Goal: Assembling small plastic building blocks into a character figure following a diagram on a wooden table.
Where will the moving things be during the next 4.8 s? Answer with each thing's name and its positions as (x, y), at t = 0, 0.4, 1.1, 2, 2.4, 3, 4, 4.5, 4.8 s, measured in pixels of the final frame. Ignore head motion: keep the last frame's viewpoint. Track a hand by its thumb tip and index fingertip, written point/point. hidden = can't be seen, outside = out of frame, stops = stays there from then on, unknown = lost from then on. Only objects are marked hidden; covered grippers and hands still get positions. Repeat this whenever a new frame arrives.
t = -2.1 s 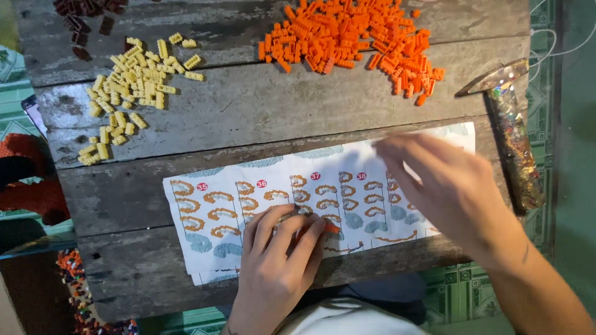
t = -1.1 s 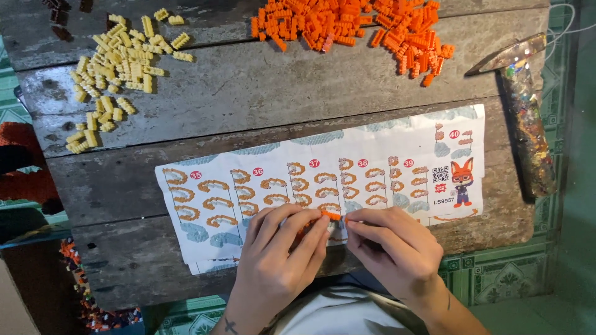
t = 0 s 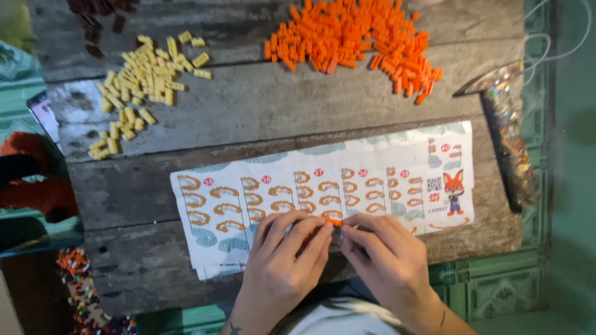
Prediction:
small orange brick: hidden hidden hidden hidden hidden (370, 209) (343, 226) hidden hidden
right hand: (347, 232)/(350, 233) (344, 228)/(348, 230) (344, 226)/(348, 229) (354, 224)/(353, 219) (350, 68)/(356, 60) (378, 223)/(370, 211) (353, 240)/(348, 233) (352, 236)/(348, 230) (349, 230)/(349, 227)

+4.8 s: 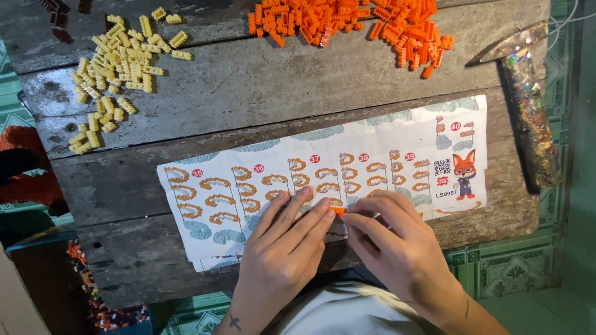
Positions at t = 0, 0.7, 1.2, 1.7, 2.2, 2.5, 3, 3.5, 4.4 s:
curved orange block assembly: (337, 210) (328, 205) (332, 202) (421, 135) (418, 131) (402, 134) stops
left hand: (322, 229)/(333, 213) (307, 227)/(314, 214) (96, 122)/(85, 91) outside outside outside outside (112, 7)/outside (274, 103)/(274, 85)
right hand: (349, 220)/(349, 218) (353, 219)/(353, 215) (363, 211)/(351, 191) (436, 168)/(443, 134) (428, 162)/(432, 136) (367, 147)/(372, 120) outside unknown

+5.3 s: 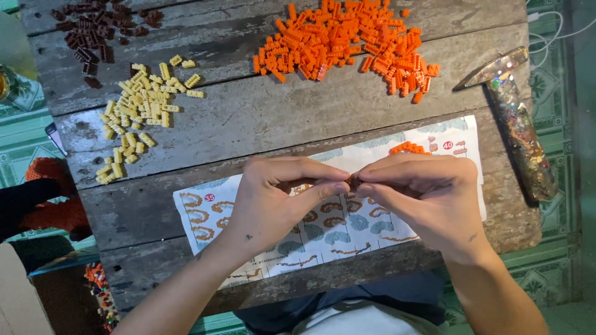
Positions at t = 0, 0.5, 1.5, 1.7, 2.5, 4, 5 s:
small brown block piece: (353, 181) (366, 169) (340, 159) (331, 155) (334, 154) (330, 145) (304, 140)
left hand: (346, 187)/(348, 179) (355, 179)/(358, 172) (335, 166)/(334, 153) (325, 162)/(325, 146) (328, 160)/(329, 150) (322, 155)/(326, 141) (300, 155)/(302, 131)
right hand: (362, 189)/(361, 180) (370, 184)/(373, 166) (341, 164)/(351, 158) (336, 166)/(342, 154) (342, 155)/(342, 152) (340, 148)/(340, 144) (315, 147)/(310, 139)

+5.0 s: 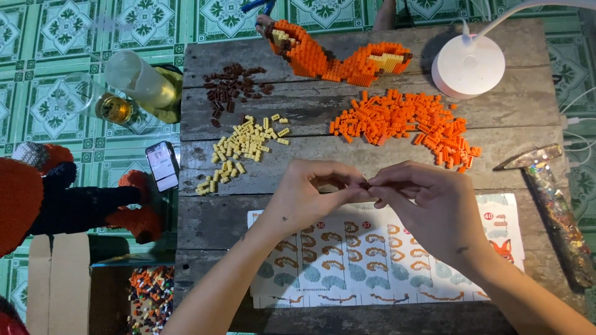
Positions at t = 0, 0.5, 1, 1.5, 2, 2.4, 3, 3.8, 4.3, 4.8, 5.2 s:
small brown block piece: (366, 185) hidden hidden hidden hidden hidden (386, 182) stops
small brown brick: hidden hidden hidden hidden hidden hidden (392, 187) (392, 198) (391, 200) (388, 200) (386, 200)
left hand: (365, 195)/(367, 178) (353, 198)/(361, 187) (210, 131)/(217, 123) (203, 116)/(202, 116) (361, 185)/(354, 182) (370, 185)/(369, 169) (385, 201)/(385, 187) (382, 211)/(382, 194) (380, 205)/(381, 198) stops
right hand: (374, 192)/(371, 185) (386, 186)/(380, 182) (289, 133)/(285, 129) (249, 106)/(249, 105) (385, 168)/(383, 166) (400, 167)/(390, 166) (401, 196)/(397, 183) (398, 203)/(392, 194) (398, 205)/(392, 196) (395, 204)/(389, 196) (392, 205)/(389, 197)

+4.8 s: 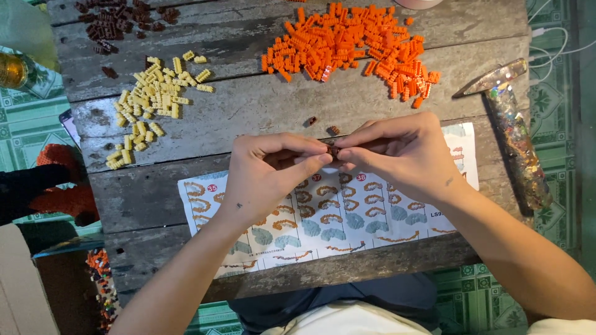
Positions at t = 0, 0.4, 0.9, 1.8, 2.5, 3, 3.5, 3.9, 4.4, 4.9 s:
curved orange block assembly: (396, 160) (396, 160) (396, 160) (374, 166) (352, 172) (352, 172) (353, 171) (352, 175) (352, 176) (327, 140)
small brown brick: (335, 151) (333, 151) (356, 142) (435, 201) (357, 208) (346, 199) (346, 197) (344, 198) hidden hidden
left hand: (326, 159)/(327, 152) (326, 158)/(327, 153) (338, 165)/(346, 151) (336, 172)/(337, 191) (333, 198)/(338, 185) (331, 199)/(333, 188) (332, 199)/(334, 188) (332, 201)/(333, 189) (330, 200)/(342, 189) (312, 169)/(321, 131)
right hand: (343, 156)/(337, 145) (340, 157)/(337, 147) (358, 159)/(355, 137) (443, 212)/(443, 211) (363, 217)/(364, 215) (351, 206)/(351, 205) (350, 207)/(351, 207) (363, 205)/(358, 198) (374, 190)/(371, 179) (373, 153)/(380, 148)

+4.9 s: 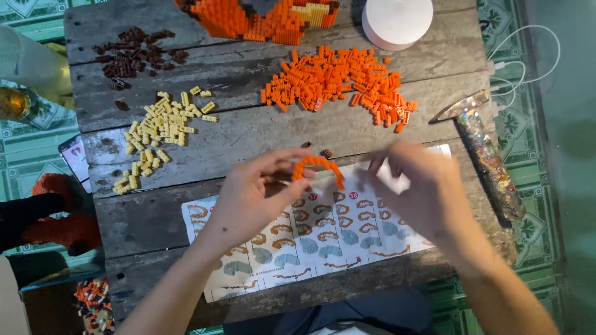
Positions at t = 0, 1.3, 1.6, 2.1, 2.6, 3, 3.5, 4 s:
curved orange block assembly: (318, 162) (333, 194) (333, 196) (332, 196) (331, 196) (330, 196) (339, 200) (335, 203)
left hand: (305, 188)/(312, 154) (318, 220)/(328, 186) (315, 225)/(325, 190) (319, 224)/(322, 201) stops
right hand: (359, 172)/(365, 168) (385, 198)/(379, 197) (384, 201)/(382, 196) (341, 223)/(345, 221) (332, 223)/(336, 218) (332, 219)/(336, 218) (357, 148)/(351, 147) (344, 95)/(343, 89)

